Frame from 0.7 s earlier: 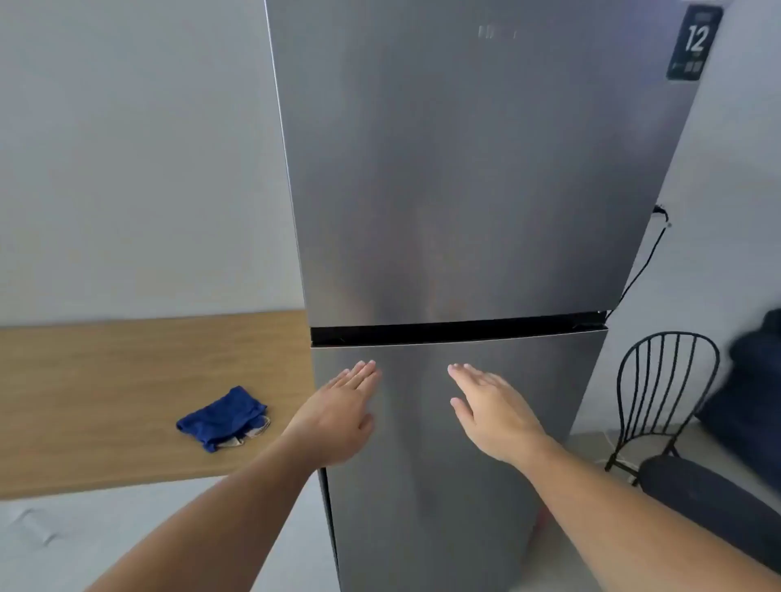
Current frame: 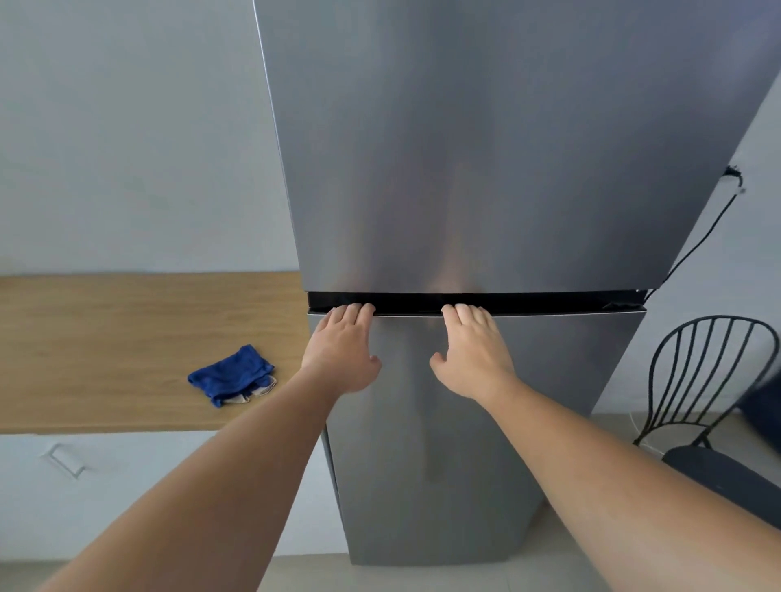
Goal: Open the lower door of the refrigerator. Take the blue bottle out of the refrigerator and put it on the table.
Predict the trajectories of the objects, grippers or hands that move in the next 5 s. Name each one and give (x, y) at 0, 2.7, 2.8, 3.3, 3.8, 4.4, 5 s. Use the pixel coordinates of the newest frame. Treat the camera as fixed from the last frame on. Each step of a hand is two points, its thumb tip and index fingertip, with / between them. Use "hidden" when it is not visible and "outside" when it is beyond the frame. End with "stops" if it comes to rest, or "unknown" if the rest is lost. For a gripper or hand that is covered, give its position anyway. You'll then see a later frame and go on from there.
silver lower refrigerator door: (451, 446) (666, 460) stops
blue liquid bottle with black cap: hidden (453, 335) (453, 335) (455, 341) (457, 377) (415, 399) (197, 323)
left hand: (379, 351)/(368, 298) (455, 351)/(458, 353) (455, 340)/(454, 342) (463, 328)/(461, 337) (452, 394)/(466, 363) (428, 434)/(417, 384) (222, 340)/(207, 327)
right hand: (437, 354)/(447, 317) (523, 448)/(518, 432) unknown

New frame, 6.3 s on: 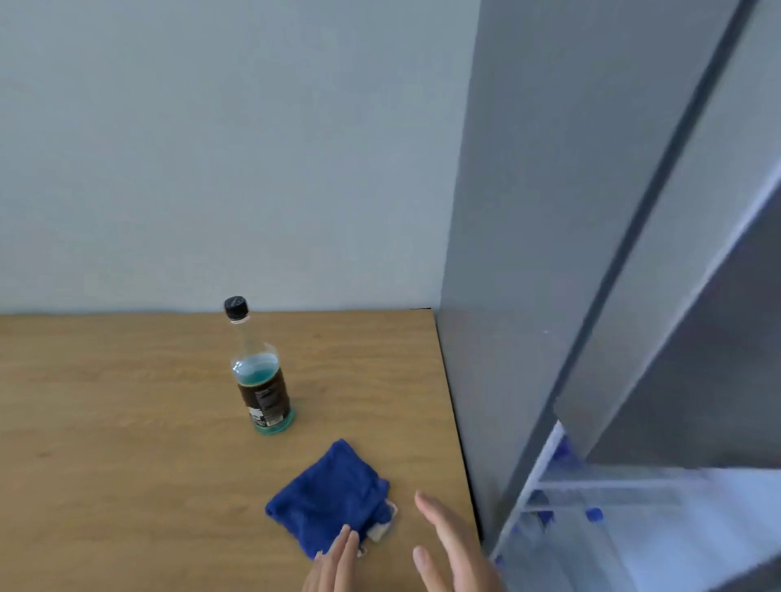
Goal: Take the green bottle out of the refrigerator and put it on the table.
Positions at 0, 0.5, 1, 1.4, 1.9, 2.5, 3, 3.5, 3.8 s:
green bottle: (624, 427) (624, 427) (624, 427) (627, 431) (651, 538) outside (335, 556) (140, 412) (151, 399)

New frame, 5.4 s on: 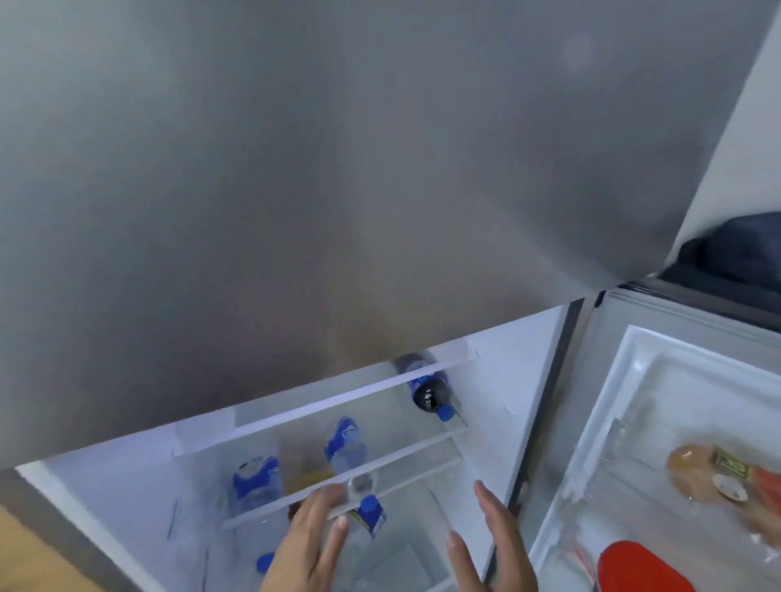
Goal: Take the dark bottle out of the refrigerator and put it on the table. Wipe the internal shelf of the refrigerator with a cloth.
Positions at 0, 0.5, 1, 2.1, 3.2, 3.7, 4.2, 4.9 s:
dark cola bottle with blue cap: (425, 383) (423, 379) (419, 390) outside outside outside stops
right hand: (440, 546)/(455, 493) (412, 416)/(436, 381) (433, 420)/(441, 393) outside/(212, 505) outside outside outside outside

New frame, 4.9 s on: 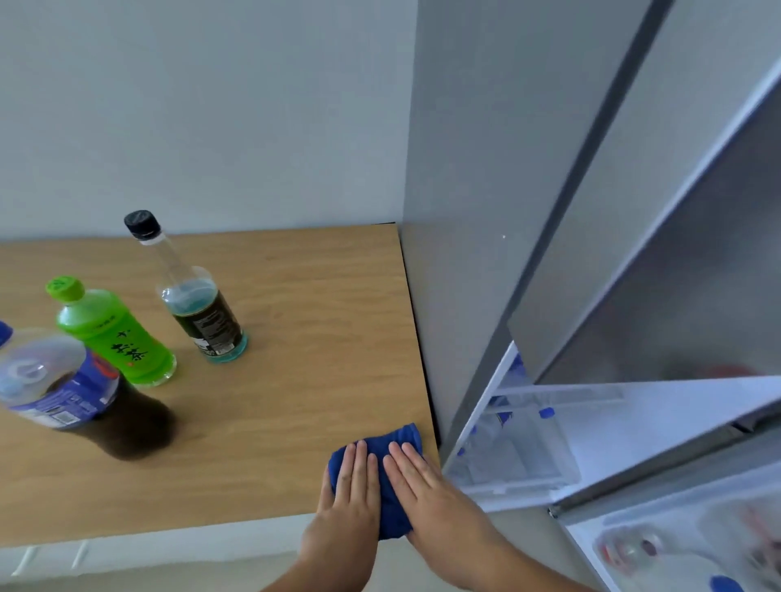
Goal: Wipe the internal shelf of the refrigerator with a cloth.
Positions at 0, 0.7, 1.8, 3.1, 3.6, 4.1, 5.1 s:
blue cloth: (379, 478) (585, 411) (558, 359) (455, 319) (461, 322) (546, 329) (586, 320)
left hand: (356, 497)/(356, 453) (574, 441)/(552, 434) (511, 389)/(469, 346) (511, 389)/(458, 348) (515, 391)/(460, 347) (523, 399)/(459, 351) (527, 400)/(462, 348)
right hand: (407, 523)/(394, 452) (639, 406)/(630, 374) (547, 367)/(541, 349) (453, 336)/(443, 331) (460, 342)/(450, 326) (536, 344)/(533, 321) (570, 331)/(568, 322)

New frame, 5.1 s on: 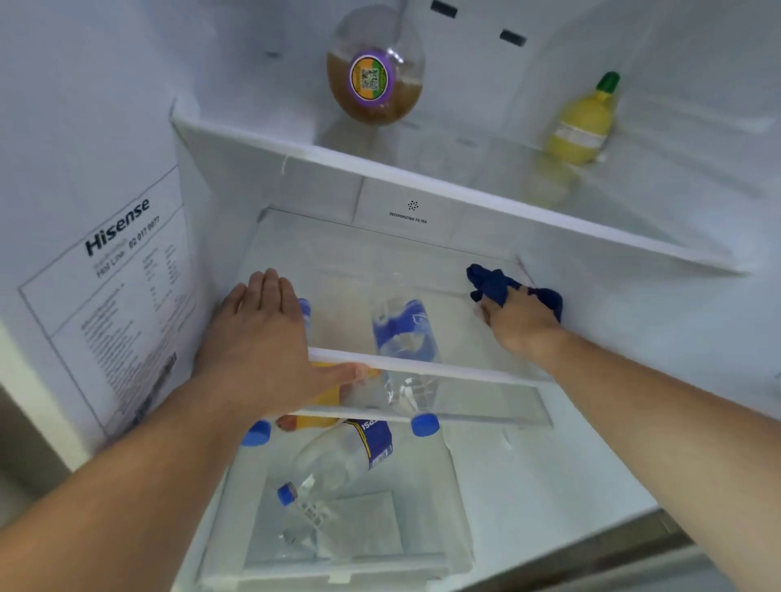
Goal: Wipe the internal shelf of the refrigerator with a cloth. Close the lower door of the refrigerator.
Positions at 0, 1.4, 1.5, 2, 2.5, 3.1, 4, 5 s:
blue cloth: (512, 293) (410, 317) (425, 322) (448, 373) hidden hidden hidden hidden
left hand: (362, 361)/(286, 273) (393, 321)/(311, 260) (429, 308)/(382, 240) (389, 403)/(406, 332) outside unknown
right hand: (485, 296)/(486, 295) (400, 384)/(421, 288) (400, 381)/(419, 293) (471, 407)/(452, 342) unknown

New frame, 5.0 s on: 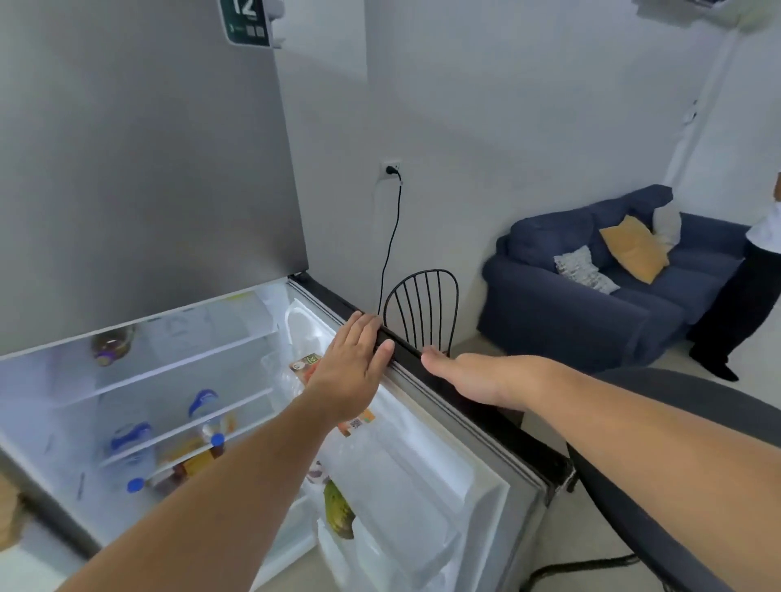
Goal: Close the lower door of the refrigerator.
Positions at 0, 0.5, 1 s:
silver lower refrigerator door: (397, 470) (261, 526) (160, 484)
left hand: (390, 338)/(377, 314) (246, 411)/(241, 355) (78, 448)/(21, 396)
right hand: (421, 350)/(425, 352) (266, 357)/(272, 329) (170, 363)/(185, 322)

